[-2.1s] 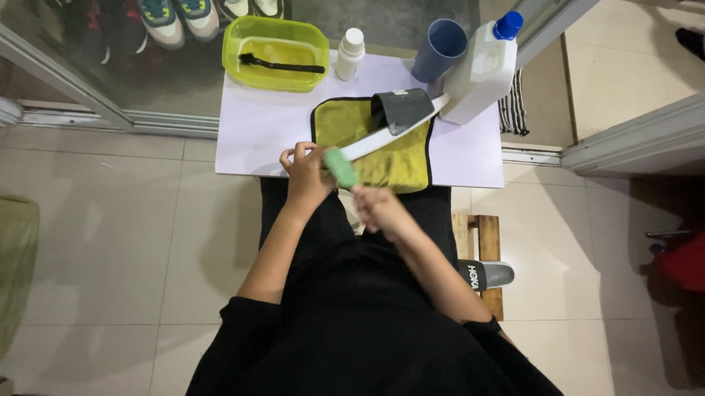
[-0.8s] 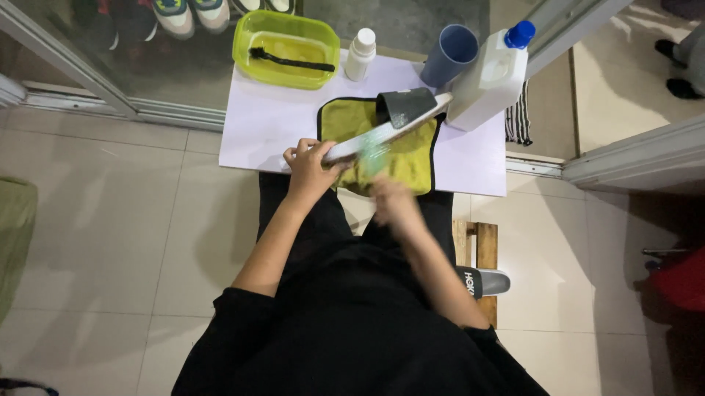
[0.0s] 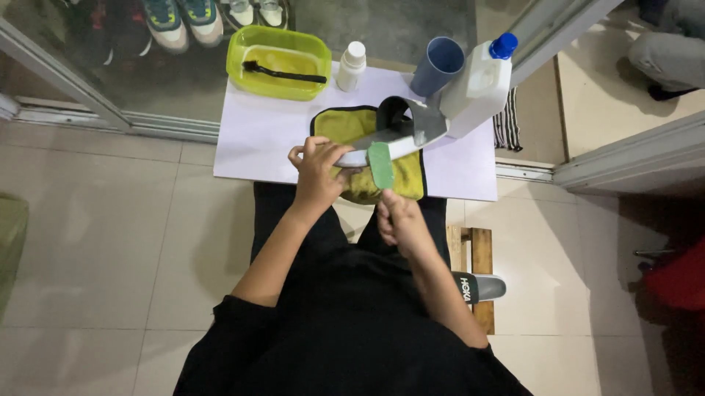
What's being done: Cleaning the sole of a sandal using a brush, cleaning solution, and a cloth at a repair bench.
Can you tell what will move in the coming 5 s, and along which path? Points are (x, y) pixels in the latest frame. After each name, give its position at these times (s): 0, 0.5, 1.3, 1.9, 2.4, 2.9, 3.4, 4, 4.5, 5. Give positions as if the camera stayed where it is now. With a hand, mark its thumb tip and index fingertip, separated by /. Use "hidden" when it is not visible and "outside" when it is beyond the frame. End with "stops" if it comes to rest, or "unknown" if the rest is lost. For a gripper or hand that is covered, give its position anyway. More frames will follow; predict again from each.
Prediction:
black and white slide sandal: (394, 140) (394, 146) (397, 138) (373, 151) (380, 151) (376, 153) (380, 152) (388, 147) (363, 145) (358, 156)
green scrub brush: (381, 169) (423, 156) (437, 159) (420, 181) (437, 170) (416, 183) (410, 168) (450, 168) (418, 163) (417, 148)
left hand: (357, 171)/(352, 153) (354, 173)/(356, 161) (369, 171)/(362, 153) (402, 186)/(396, 162) (397, 185)/(394, 167) (392, 187)/(387, 169) (398, 189)/(393, 170) (409, 163)/(418, 127) (366, 162)/(373, 146) (369, 173)/(369, 156)
right hand: (388, 187)/(384, 214) (426, 172)/(417, 194) (443, 175)/(438, 201) (422, 209)/(417, 206) (443, 199)/(449, 177) (416, 216)/(422, 194) (410, 190)/(413, 176) (446, 188)/(454, 174) (419, 191)/(422, 175) (414, 170)/(424, 186)

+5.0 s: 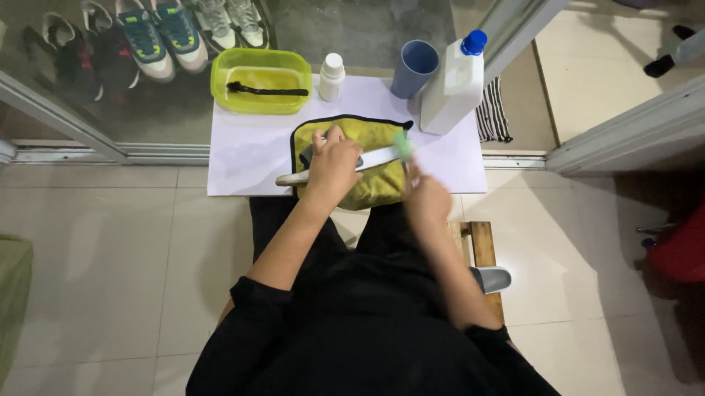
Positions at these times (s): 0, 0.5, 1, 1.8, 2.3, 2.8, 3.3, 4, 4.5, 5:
black and white slide sandal: (347, 162) (350, 160) (350, 159) (348, 148) (361, 149) (362, 151) (363, 149) (363, 146) stops
green scrub brush: (404, 150) (415, 140) (416, 138) (386, 140) (363, 170) (381, 169) (379, 165) (361, 177) (390, 155) (366, 176)
left hand: (359, 177)/(357, 161) (360, 175)/(356, 158) (359, 175)/(355, 155) (310, 178)/(295, 163) (327, 179)/(323, 173) (330, 185)/(323, 182) (329, 187)/(322, 183) (331, 184)/(324, 174) (337, 186)/(330, 177) (334, 186)/(329, 178)
right hand: (403, 171)/(414, 185) (420, 159)/(420, 158) (425, 150)/(423, 149) (393, 163)/(394, 146) (376, 198)/(371, 180) (393, 199)/(388, 180) (385, 197)/(381, 176) (379, 205)/(367, 185) (402, 186)/(392, 161) (384, 208)/(371, 186)

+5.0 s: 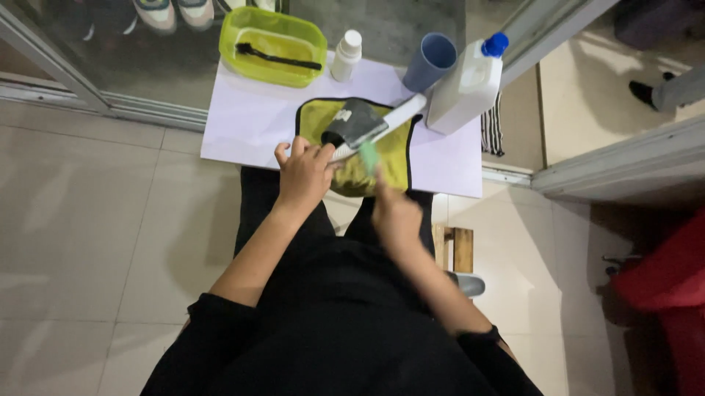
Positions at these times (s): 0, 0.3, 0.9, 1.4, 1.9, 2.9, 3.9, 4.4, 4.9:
green scrub brush: (370, 160) (386, 141) (392, 138) (373, 147) (359, 158) (369, 147) (382, 132) (358, 158) (390, 138)
right hand: (383, 194)/(374, 169) (394, 179)/(388, 153) (399, 176)/(396, 145) (383, 185)/(375, 156) (374, 192)/(363, 166) (372, 183)/(368, 157) (383, 168)/(381, 141) (373, 191)/(362, 164) (390, 175)/(389, 145)

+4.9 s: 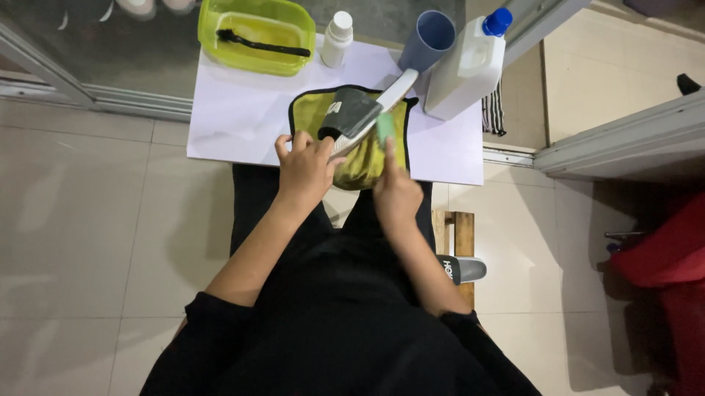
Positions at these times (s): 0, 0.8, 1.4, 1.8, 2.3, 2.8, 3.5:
green scrub brush: (386, 132) (365, 145) (380, 133) (360, 148) (368, 149) (364, 151) (380, 136)
left hand: (338, 160)/(326, 156) (336, 157)/(329, 152) (336, 161)/(327, 149) (339, 165)/(333, 156) (332, 165)/(332, 157) (330, 165)/(330, 155) (324, 166)/(330, 158)
right hand: (387, 171)/(384, 140) (375, 174)/(370, 157) (384, 166)/(384, 140) (371, 188)/(365, 158) (379, 184)/(375, 156) (373, 184)/(369, 159) (388, 175)/(389, 151)

